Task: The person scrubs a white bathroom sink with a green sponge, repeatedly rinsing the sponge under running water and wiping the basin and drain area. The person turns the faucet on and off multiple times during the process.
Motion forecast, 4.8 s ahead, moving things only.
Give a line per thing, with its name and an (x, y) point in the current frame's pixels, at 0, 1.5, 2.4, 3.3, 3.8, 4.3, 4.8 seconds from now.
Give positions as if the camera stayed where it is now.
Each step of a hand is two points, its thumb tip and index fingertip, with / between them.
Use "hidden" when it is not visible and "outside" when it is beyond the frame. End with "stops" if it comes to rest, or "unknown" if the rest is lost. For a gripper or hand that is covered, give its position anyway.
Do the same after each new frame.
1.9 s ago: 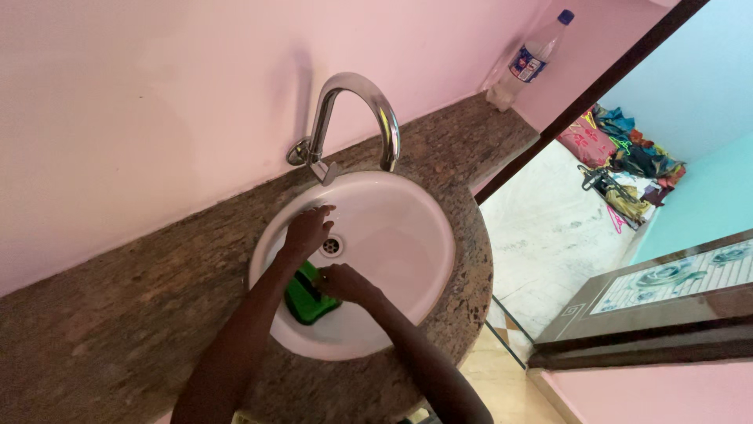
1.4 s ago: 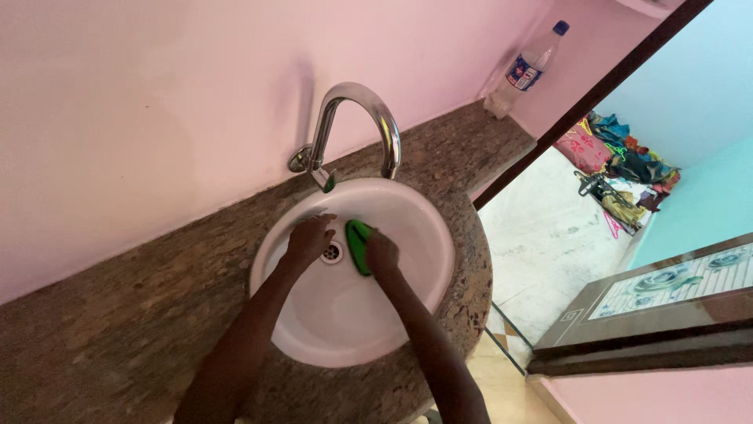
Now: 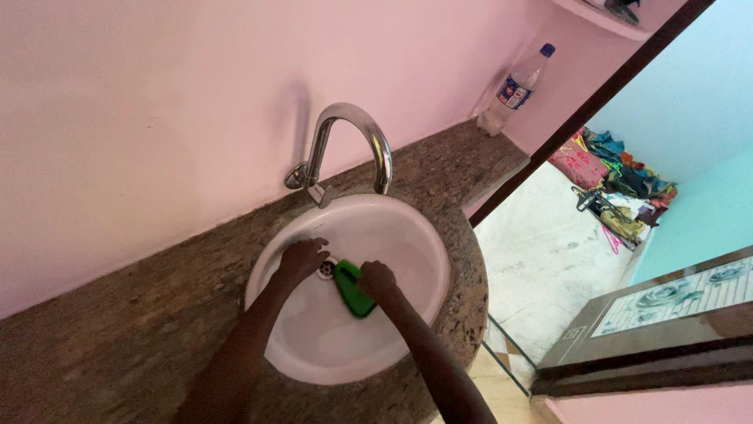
green scrub sponge with handle: (354, 290) (384, 297) (367, 214) (374, 324) (395, 266) (333, 282) (391, 290)
left hand: (328, 255)/(324, 245) (387, 285)/(381, 274) (378, 241)/(374, 239) (384, 304)/(387, 296) (391, 250)/(390, 240) (344, 263)/(342, 253) (396, 275)/(400, 264)
right hand: (360, 280)/(369, 277) (416, 228)/(416, 218) (410, 233)/(406, 225) (397, 254)/(397, 246) (416, 229)/(416, 221) (412, 229)/(409, 222) (408, 229)/(404, 222)

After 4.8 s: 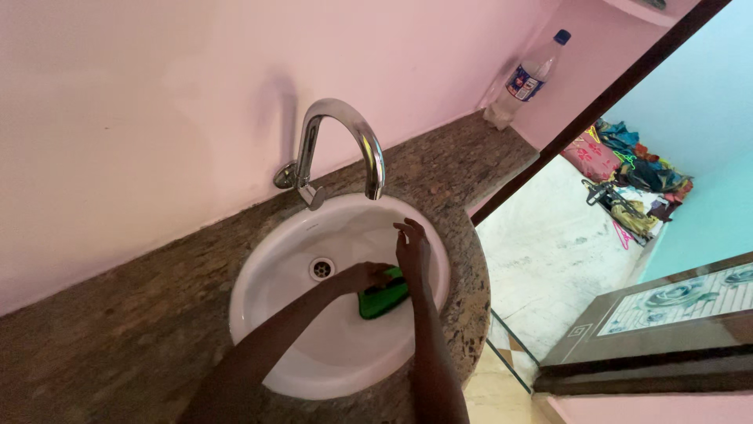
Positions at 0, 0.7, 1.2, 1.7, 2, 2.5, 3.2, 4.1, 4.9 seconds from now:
green scrub sponge with handle: (382, 294) (308, 316) (378, 285) (311, 297) (312, 304) (359, 303) (378, 308) (352, 286) (361, 271)
left hand: (388, 279)/(393, 268) (321, 300)/(307, 304) (387, 273)/(384, 259) (313, 284)/(308, 274) (313, 289)/(307, 279) (366, 290)/(359, 281) (377, 296)/(380, 284) (345, 284)/(344, 278) (347, 250)/(361, 239)
right hand: (402, 233)/(398, 226) (398, 241)/(393, 235) (397, 241)/(392, 235) (392, 246)/(387, 241) (387, 252)/(382, 244) (385, 253)/(382, 247) (401, 234)/(401, 225) (371, 255)/(376, 250) (360, 267)/(374, 239)

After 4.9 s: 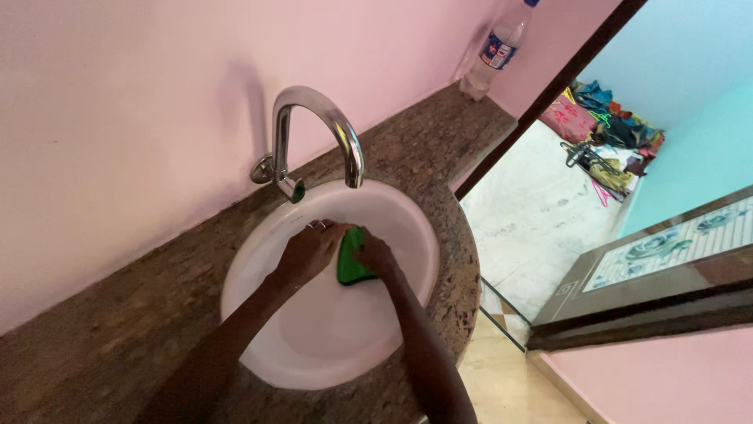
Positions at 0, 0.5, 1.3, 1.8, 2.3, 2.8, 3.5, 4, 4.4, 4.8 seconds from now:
green scrub sponge with handle: (354, 257) (329, 301) (337, 278) (316, 301) stops
left hand: (337, 239)/(349, 225) (308, 187)/(308, 184) (297, 194)/(300, 189) (306, 203)/(301, 189) (287, 199)/(285, 181) (283, 198)/(287, 192) (336, 226)/(339, 223) (344, 233)/(349, 231) (341, 235)/(340, 240) (326, 252)/(323, 246)
right hand: (352, 252)/(363, 223) (341, 282)/(333, 277) (340, 265)/(336, 260) (318, 273)/(312, 265) (316, 171)/(305, 177) (314, 204)/(308, 215) (324, 210)/(326, 216) (339, 182)/(332, 183) (324, 225)/(326, 233) (359, 176)/(351, 182)

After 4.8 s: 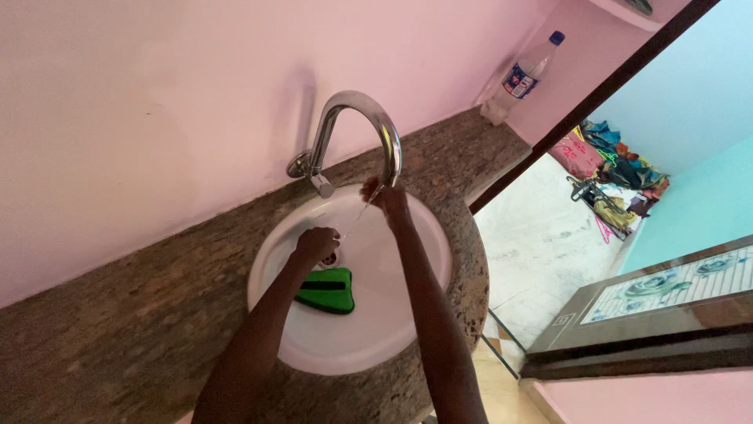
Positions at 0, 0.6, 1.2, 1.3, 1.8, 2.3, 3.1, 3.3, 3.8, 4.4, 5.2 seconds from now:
green scrub sponge with handle: (327, 290) (327, 290) (317, 289) (319, 289) (342, 254) (359, 240) (322, 233) (340, 217) (360, 211) (402, 216) (417, 224)
left hand: (337, 247)/(335, 241) (353, 228)/(355, 228) (308, 185)/(303, 174) (320, 189)/(318, 176) (331, 183)/(326, 175) (310, 201)/(309, 196) (307, 190)/(304, 194) (307, 190)/(304, 192) (308, 199)/(303, 194) (309, 203)/(306, 199) (312, 200)/(310, 193)
right hand: (380, 177)/(371, 182) (357, 245)/(351, 236) (321, 282)/(314, 265) (327, 284)/(317, 267) (343, 248)/(352, 241) (363, 238)/(369, 225) (336, 231)/(336, 208) (353, 217)/(356, 196) (369, 214)/(375, 195) (400, 205)/(406, 188) (426, 228)/(425, 207)

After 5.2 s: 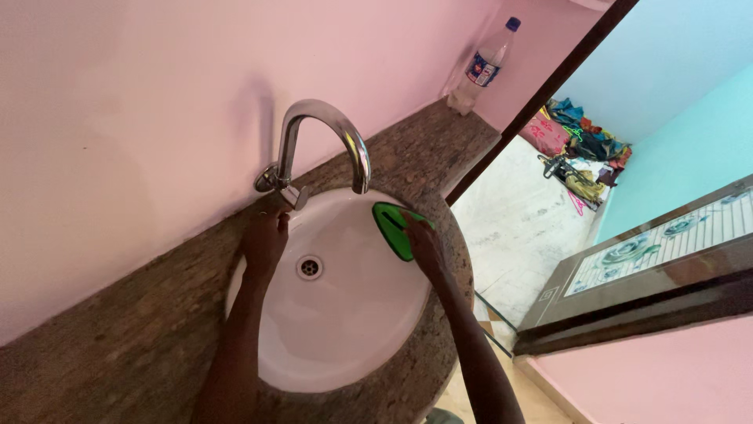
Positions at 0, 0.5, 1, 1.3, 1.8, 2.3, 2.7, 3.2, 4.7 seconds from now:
green scrub sponge with handle: (398, 230) (375, 313) (406, 275) (398, 295) (368, 326) (332, 367) (291, 348) (320, 273) (342, 269)
left hand: (287, 219)/(285, 213) (287, 222)/(285, 214) (289, 225)/(289, 218) (288, 228)/(289, 222) (285, 234)/(285, 225) (283, 229)/(288, 223) (283, 230)/(290, 224) (286, 237)/(291, 231) (289, 241)/(294, 236)
right hand: (408, 232)/(404, 211) (401, 303)/(389, 279) (425, 274)/(417, 253) (415, 291)/(407, 269) (385, 329)/(370, 303) (345, 367)/(316, 353) (309, 334)/(297, 315) (336, 262)/(332, 247) (344, 275)/(345, 257)

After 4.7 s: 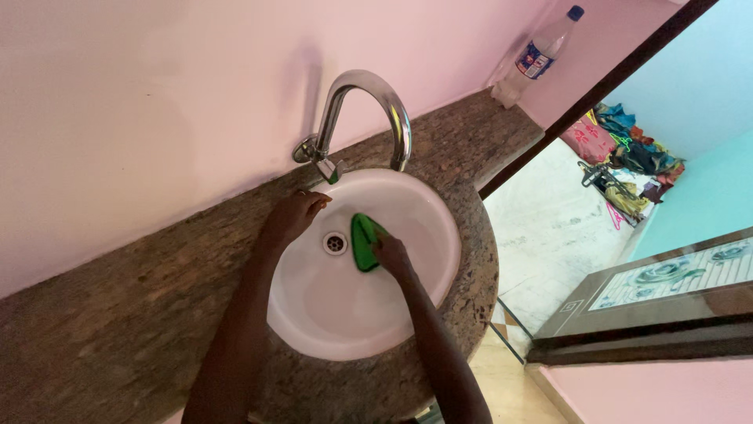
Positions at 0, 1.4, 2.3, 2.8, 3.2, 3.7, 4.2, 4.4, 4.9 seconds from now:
green scrub sponge with handle: (367, 241) (342, 249) (314, 294) (322, 271) (381, 233) (356, 282) (341, 268) (349, 257) (377, 276)
left hand: (323, 204)/(327, 200) (323, 205)/(327, 201) (323, 206)/(327, 203) (327, 207)/(331, 203) (328, 206)/(332, 202) (328, 213)/(331, 209) (360, 244)/(338, 239) (360, 240)/(345, 211) (380, 261)/(383, 245)
right hand: (368, 247)/(372, 229) (354, 254)/(355, 237) (338, 284)/(334, 273) (343, 268)/(342, 257) (383, 238)/(391, 225) (370, 273)/(365, 258) (364, 260)/(352, 257) (399, 222)/(394, 217) (412, 211)/(409, 204)

